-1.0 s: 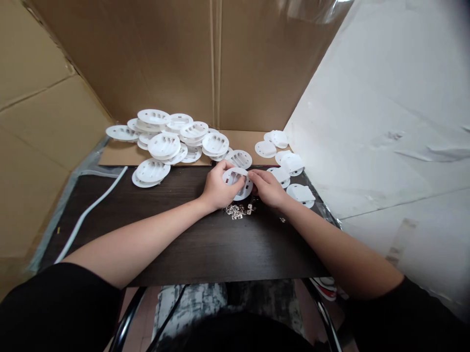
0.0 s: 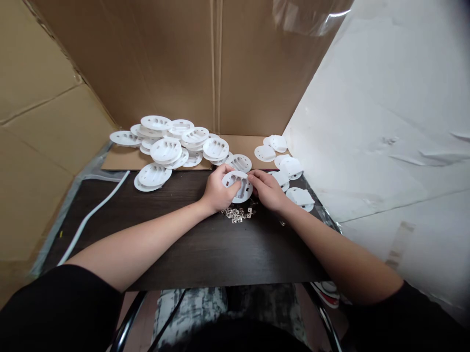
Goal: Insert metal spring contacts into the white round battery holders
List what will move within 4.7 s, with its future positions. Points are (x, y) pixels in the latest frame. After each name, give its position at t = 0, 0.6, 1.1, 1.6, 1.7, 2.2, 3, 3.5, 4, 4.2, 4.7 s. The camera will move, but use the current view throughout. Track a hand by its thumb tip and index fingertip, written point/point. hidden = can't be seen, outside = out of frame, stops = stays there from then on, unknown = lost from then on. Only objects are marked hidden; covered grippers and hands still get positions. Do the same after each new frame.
white round battery holder: (238, 187) (238, 186) (240, 188) (248, 170) (247, 170) (239, 160) stops
white round battery holder: (292, 166) (292, 166) (292, 166) (292, 166) (292, 166) (283, 163) (267, 157) (245, 176) (242, 172) (241, 173) (238, 176)
left hand: (242, 184)/(234, 177) (243, 185)/(234, 176) (244, 186)/(236, 178) (245, 172)/(230, 182) (243, 169)/(230, 178) (230, 161)/(225, 168) (242, 171)/(232, 177) (247, 172)/(239, 173) (243, 167)/(234, 170) (242, 167)/(234, 171) (239, 164)/(235, 173)

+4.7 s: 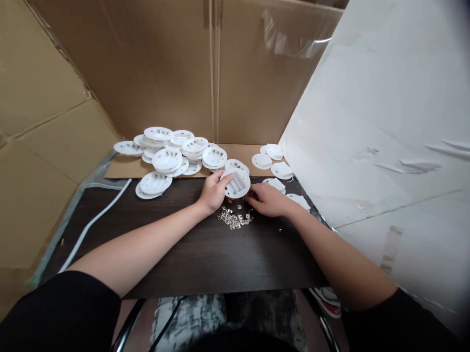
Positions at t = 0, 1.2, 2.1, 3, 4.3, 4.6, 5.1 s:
white round battery holder: (236, 183) (236, 187) (238, 192) stops
left hand: (237, 172)/(234, 181) (243, 183)/(240, 180) (244, 187)/(242, 187) (241, 191)/(243, 187) (243, 190)/(244, 181) (243, 187)/(244, 182) (244, 186)/(245, 183)
right hand: (250, 200)/(250, 201) (252, 180)/(252, 182) (249, 184)/(249, 187) (248, 189)/(249, 190) (248, 185)/(247, 187) (248, 187)/(247, 188) (248, 186)/(250, 184)

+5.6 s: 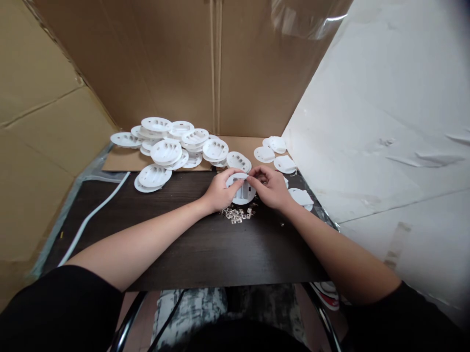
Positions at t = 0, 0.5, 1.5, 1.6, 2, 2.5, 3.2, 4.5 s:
left hand: (246, 179)/(246, 177) (249, 182)/(239, 177) (248, 184)/(235, 179) (248, 184)/(235, 180) (247, 185)/(235, 182) (247, 184)/(234, 182) (248, 186)/(236, 180) (241, 176)/(233, 175)
right hand: (248, 178)/(251, 180) (249, 177)/(246, 180) (246, 178)/(246, 183) (246, 178)/(246, 182) (245, 180)/(245, 183) (245, 178)/(245, 184) (245, 177)/(248, 187) (249, 222)/(247, 216)

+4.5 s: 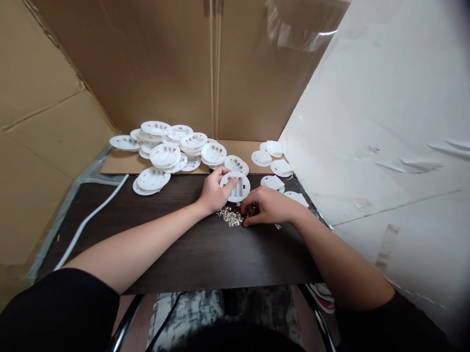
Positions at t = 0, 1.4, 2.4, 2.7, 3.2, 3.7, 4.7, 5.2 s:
white round battery holder: (235, 187) (237, 189) (242, 194) stops
left hand: (239, 179)/(231, 178) (240, 185)/(236, 180) (246, 189)/(245, 183) (247, 190)/(246, 183) (248, 187)/(245, 181) stops
right hand: (246, 224)/(244, 219) (247, 185)/(252, 183) (247, 182)/(244, 184) (247, 183)/(245, 184) (248, 183)/(245, 185) (247, 183)/(245, 183) (248, 182)/(247, 184) (243, 184)/(251, 182)

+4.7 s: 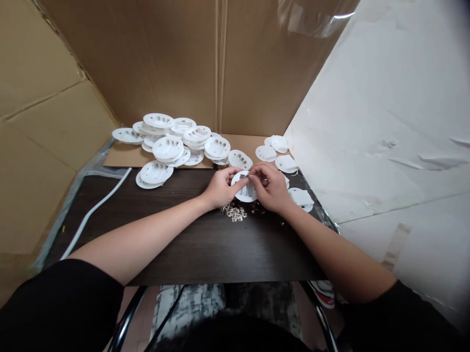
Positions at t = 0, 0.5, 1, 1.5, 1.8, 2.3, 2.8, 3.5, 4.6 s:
left hand: (251, 181)/(247, 176) (251, 180)/(249, 176) (247, 179)/(242, 175) (247, 179)/(239, 176) (247, 179)/(238, 177) (248, 180)/(237, 179) (246, 180)/(237, 178) (246, 181)/(237, 179) (245, 176)/(243, 170)
right hand: (252, 177)/(251, 179) (247, 179)/(255, 177) (249, 176)/(251, 175) (249, 174)/(250, 176) (249, 174)/(251, 177) (247, 175)/(249, 179) (246, 175)/(251, 175) (247, 176)/(256, 170) (250, 173)/(259, 167)

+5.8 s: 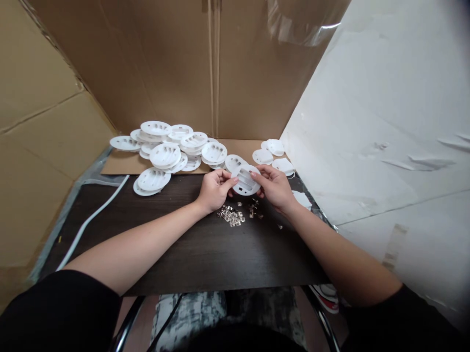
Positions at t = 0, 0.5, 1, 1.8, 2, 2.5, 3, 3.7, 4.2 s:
white round battery holder: (245, 180) (244, 180) (244, 180) (245, 181) (247, 184) (243, 185) (236, 181) stops
left hand: (242, 179)/(233, 181) (241, 178)/(231, 180) (240, 177)/(231, 179) (242, 179)/(232, 180) (244, 181)/(233, 182) (245, 180)/(239, 180) (240, 184)/(229, 172) stops
right hand: (250, 172)/(250, 173) (249, 173)/(250, 174) (248, 173)/(248, 174) (248, 173)/(249, 174) (248, 174)/(247, 174) (251, 177)/(254, 173) (257, 212)/(256, 210) (249, 214)/(247, 211) (253, 208)/(249, 209)

